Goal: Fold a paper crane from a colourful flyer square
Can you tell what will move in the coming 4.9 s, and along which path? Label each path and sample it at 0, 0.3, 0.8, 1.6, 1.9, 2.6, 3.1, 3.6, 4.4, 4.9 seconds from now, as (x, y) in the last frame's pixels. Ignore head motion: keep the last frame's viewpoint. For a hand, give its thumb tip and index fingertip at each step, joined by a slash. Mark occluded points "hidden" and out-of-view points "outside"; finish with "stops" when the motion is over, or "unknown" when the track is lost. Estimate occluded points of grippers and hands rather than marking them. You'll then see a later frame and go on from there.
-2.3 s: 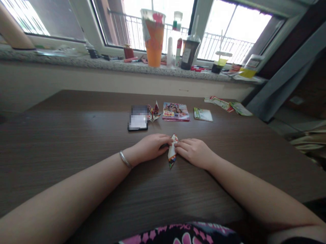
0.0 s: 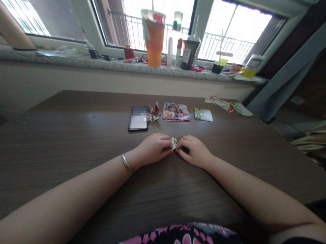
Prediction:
left hand: (173, 151)/(172, 150) (174, 148)/(171, 150) (173, 147)/(171, 143) (172, 150)/(171, 149) (170, 152)/(173, 148) (170, 150)/(172, 147) (170, 150)/(173, 147) stops
right hand: (178, 150)/(178, 151) (178, 148)/(180, 150) (177, 147)/(180, 149) (175, 147)/(180, 149) (176, 146)/(179, 146) (175, 148)/(174, 144) (175, 149)/(174, 144) (175, 148)/(174, 145) stops

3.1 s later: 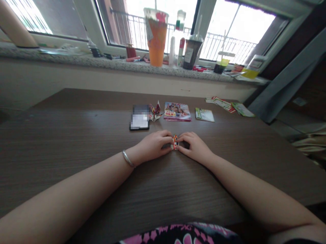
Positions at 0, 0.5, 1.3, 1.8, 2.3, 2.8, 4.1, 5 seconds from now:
right hand: (177, 148)/(175, 143) (177, 147)/(176, 144) (178, 146)/(179, 143) (176, 148)/(178, 144) (180, 145)/(178, 145) stops

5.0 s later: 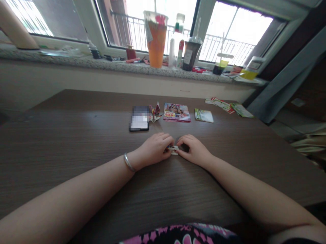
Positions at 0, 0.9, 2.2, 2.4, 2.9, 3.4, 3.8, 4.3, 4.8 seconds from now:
left hand: (169, 150)/(171, 148) (175, 151)/(174, 149) (174, 152)/(176, 148) (174, 153)/(176, 147) (176, 150)/(175, 149) (174, 148)/(175, 148) (173, 146)/(175, 147) stops

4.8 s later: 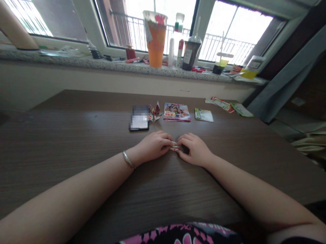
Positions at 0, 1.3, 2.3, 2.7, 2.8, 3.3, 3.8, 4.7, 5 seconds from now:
partly folded colourful flyer paper crane: (174, 146) (175, 147) (176, 143) (173, 142) (173, 141) (174, 139) (175, 137) (174, 142) (173, 143)
left hand: (170, 147)/(175, 147) (171, 150)/(173, 148) (173, 145)/(168, 146) (175, 146)/(172, 144) (176, 145)/(173, 143) (177, 147)/(177, 142) (176, 143)/(179, 144) (176, 144)/(175, 145) (176, 144)/(174, 144)
right hand: (179, 151)/(177, 148) (180, 147)/(180, 149) (179, 145)/(180, 145) (180, 144)/(180, 145) (179, 144)/(180, 145) (179, 143)/(182, 145) (176, 146)/(182, 148) (176, 151)/(183, 154) (176, 151)/(182, 154)

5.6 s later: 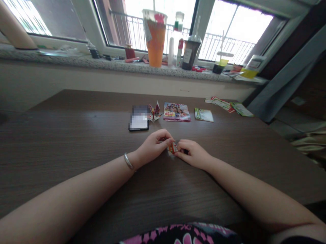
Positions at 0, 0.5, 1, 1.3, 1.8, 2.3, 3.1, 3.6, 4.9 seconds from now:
partly folded colourful flyer paper crane: (173, 146) (173, 147) (169, 147) (174, 139) (175, 138) (177, 137) (174, 138) (176, 140) (178, 143)
left hand: (175, 140)/(171, 144) (177, 146)/(174, 143) (171, 140)/(167, 144) (176, 146)/(177, 142) (177, 145)/(179, 145) (177, 145)/(177, 142) (177, 144)/(175, 127) (177, 144)/(176, 137) (175, 142)/(170, 146)
right hand: (175, 154)/(182, 156) (175, 154)/(182, 156) (172, 154)/(179, 157) (177, 147)/(182, 151) (177, 145)/(181, 149) (178, 143)/(179, 146) (177, 148)/(178, 143) (182, 141)/(180, 140) (186, 142)/(187, 142)

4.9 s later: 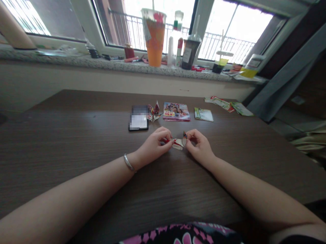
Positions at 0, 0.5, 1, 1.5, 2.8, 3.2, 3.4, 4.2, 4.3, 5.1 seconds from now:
left hand: (175, 142)/(169, 146) (175, 144)/(177, 145) (177, 144)/(174, 146) (177, 144)/(176, 146) (177, 143)/(178, 145) (169, 132)/(169, 136) (169, 131)/(170, 135) (177, 143)/(175, 142) (177, 143)/(174, 142) (178, 146)/(177, 143)
right hand: (185, 142)/(187, 142) (182, 145)/(183, 145) (180, 146)/(178, 147) (178, 147)/(181, 149) (177, 147)/(181, 149) (178, 149)/(180, 150) (177, 147)/(179, 149) stops

